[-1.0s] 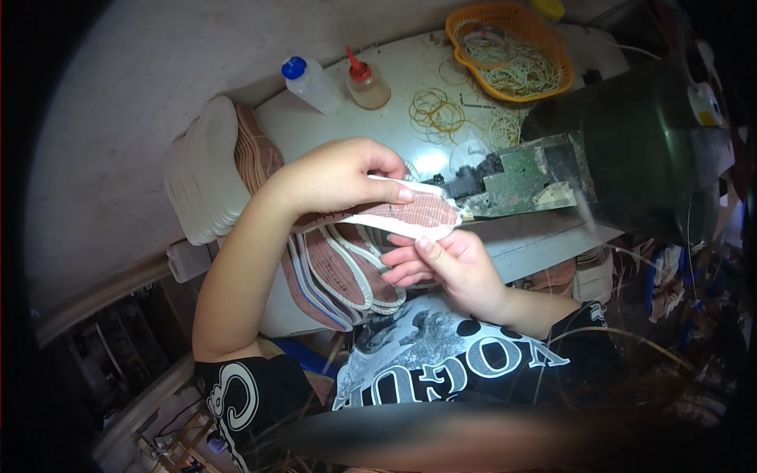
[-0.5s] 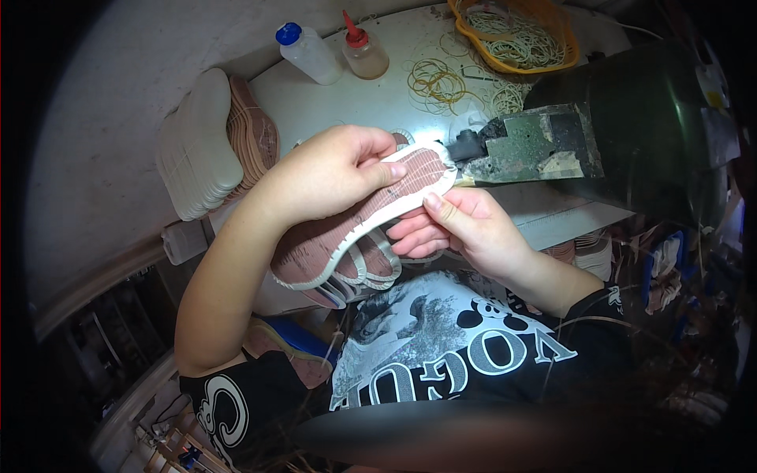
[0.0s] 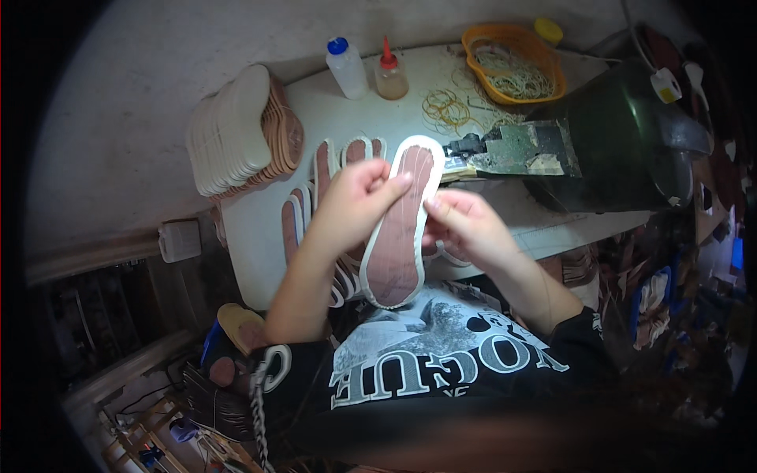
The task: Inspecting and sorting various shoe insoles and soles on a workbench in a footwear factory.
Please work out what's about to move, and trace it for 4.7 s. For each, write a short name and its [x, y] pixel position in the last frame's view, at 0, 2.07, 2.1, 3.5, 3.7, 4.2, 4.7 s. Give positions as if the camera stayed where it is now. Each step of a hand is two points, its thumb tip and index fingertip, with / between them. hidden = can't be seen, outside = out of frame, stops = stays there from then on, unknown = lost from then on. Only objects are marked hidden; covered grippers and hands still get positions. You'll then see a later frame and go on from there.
pink insole with white rim: [401, 225] [354, 232] stops
pink insole with white rim: hidden [376, 222] [382, 220] [377, 175] [400, 174] [413, 180] [422, 185]
left hand: [405, 183]/[394, 195] [372, 213]/[360, 189] [378, 211]/[366, 185] [381, 150]/[368, 128] [420, 179]/[393, 147] [434, 185]/[405, 151] [428, 151]/[413, 135]
right hand: [435, 200]/[413, 214] [400, 255]/[379, 232] [406, 249]/[385, 227] [523, 200]/[517, 210] [553, 210]/[542, 217] [532, 215]/[509, 203] [442, 245]/[430, 228]

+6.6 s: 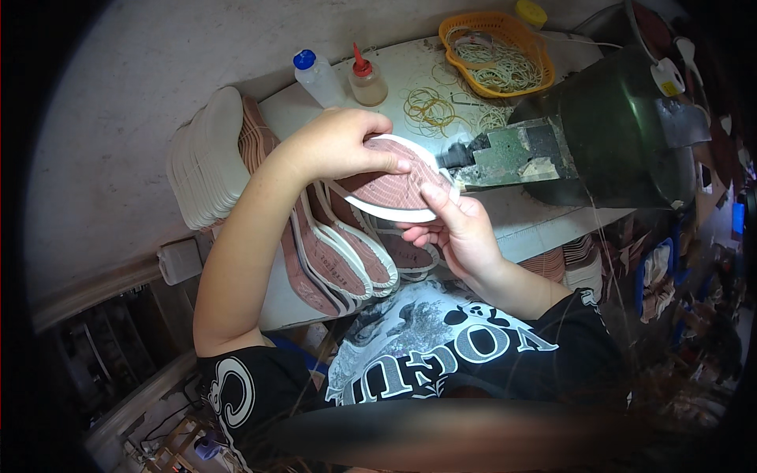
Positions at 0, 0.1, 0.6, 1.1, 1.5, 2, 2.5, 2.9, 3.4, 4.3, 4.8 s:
pink insole with white rim: [381, 183] [379, 186] [379, 235] [438, 224] [437, 197] [422, 160] [407, 166] [387, 190] [428, 247] [364, 259] [378, 315]
left hand: [405, 171]/[375, 152] [405, 172]/[374, 152] [414, 177]/[384, 194] [427, 184]/[407, 205] [416, 155]/[394, 184] [405, 116]/[383, 112] [416, 164]/[402, 139] [413, 176]/[396, 167] [427, 179]/[417, 202] [265, 198]/[378, 166] [423, 345]/[353, 264]
right hand: [432, 188]/[409, 201] [434, 186]/[411, 199] [432, 193]/[416, 195] [439, 196]/[423, 195] [452, 277]/[441, 274] [446, 213]/[426, 217] [434, 192]/[415, 201] [444, 187]/[421, 198] [446, 201]/[427, 207] [413, 296]/[396, 288] [413, 329]/[402, 265]

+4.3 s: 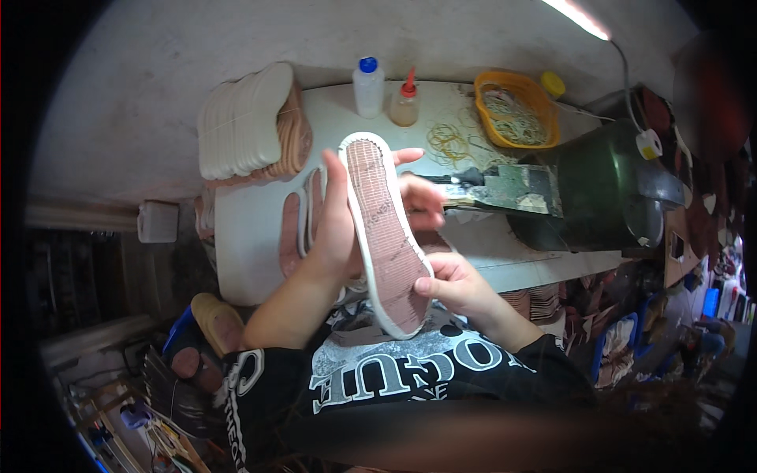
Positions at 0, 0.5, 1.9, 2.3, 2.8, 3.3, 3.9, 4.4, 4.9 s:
pink insole with white rim: [384, 234] [394, 277] [405, 284] [426, 291] [411, 190] [422, 164] [377, 220] [388, 290] [339, 223]
pink insole marked 44: [290, 234] [290, 234] [290, 234] [290, 234] [290, 234] [290, 234] [290, 234] [290, 234] [302, 247]
left hand: [326, 149]/[418, 161] [430, 312]/[381, 229] [423, 304]/[394, 230] [447, 316]/[445, 274] [411, 186]/[408, 170] [424, 158]/[420, 149] [390, 213]/[366, 212] [380, 318]/[366, 316] [303, 245]/[273, 236]
right hand: [415, 282]/[398, 275] [425, 294]/[427, 236] [435, 291]/[430, 264] [447, 291]/[435, 274] [440, 239]/[418, 240] [451, 202]/[424, 219] [440, 219]/[418, 237] [389, 315]/[376, 304] [351, 249]/[352, 223]

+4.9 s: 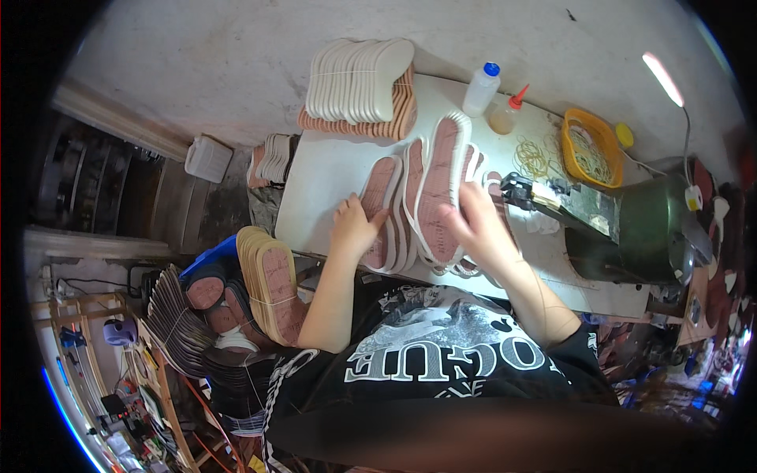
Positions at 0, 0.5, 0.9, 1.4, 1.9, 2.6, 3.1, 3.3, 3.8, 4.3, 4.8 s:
pink insole with white rim: [442, 189] [436, 206] [403, 213] [398, 205] [398, 205] [398, 205] hidden hidden hidden hidden hidden
pink insole marked 44: [378, 210] [390, 215] [333, 209] [320, 197] [369, 208] [339, 199] [396, 214] [442, 205] [506, 236] [501, 212] [525, 198]
small stack of pink insoles: [394, 222] [393, 220] [344, 211] [335, 208] stops
left hand: [383, 207]/[353, 191] [395, 213]/[392, 205] [337, 204]/[322, 198] [331, 208]/[295, 187] [366, 206]/[362, 188] [341, 194]/[307, 180] [376, 213]/[373, 199] [436, 207]/[432, 189] [507, 228]/[505, 214] [514, 210]/[507, 183] [533, 164]/[525, 150]
right hand: [449, 215]/[453, 194] [440, 221]/[456, 186] [411, 246]/[430, 194] [413, 258]/[411, 220] [453, 257]/[445, 234] [431, 253]/[419, 242] [442, 276]/[443, 224] [449, 265]/[444, 236] [513, 248]/[480, 235] [501, 237]/[490, 235] [528, 245]/[513, 237]

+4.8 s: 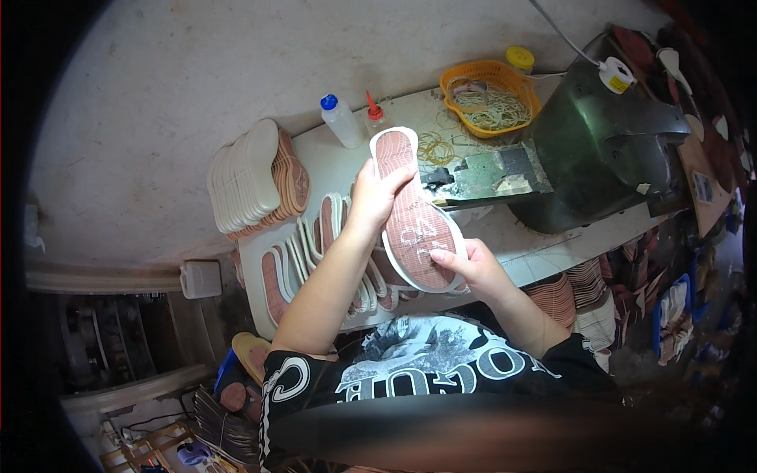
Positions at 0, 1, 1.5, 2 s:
pink insole marked 44: [412, 210] [405, 200] [392, 193] [371, 221]
left hand: [408, 167]/[399, 156] [409, 140]/[378, 122] [402, 191]/[390, 172] [401, 198]/[379, 198]
right hand: [435, 257]/[421, 253] [418, 238]/[403, 243] [412, 205]/[394, 215] [413, 207]/[397, 215]

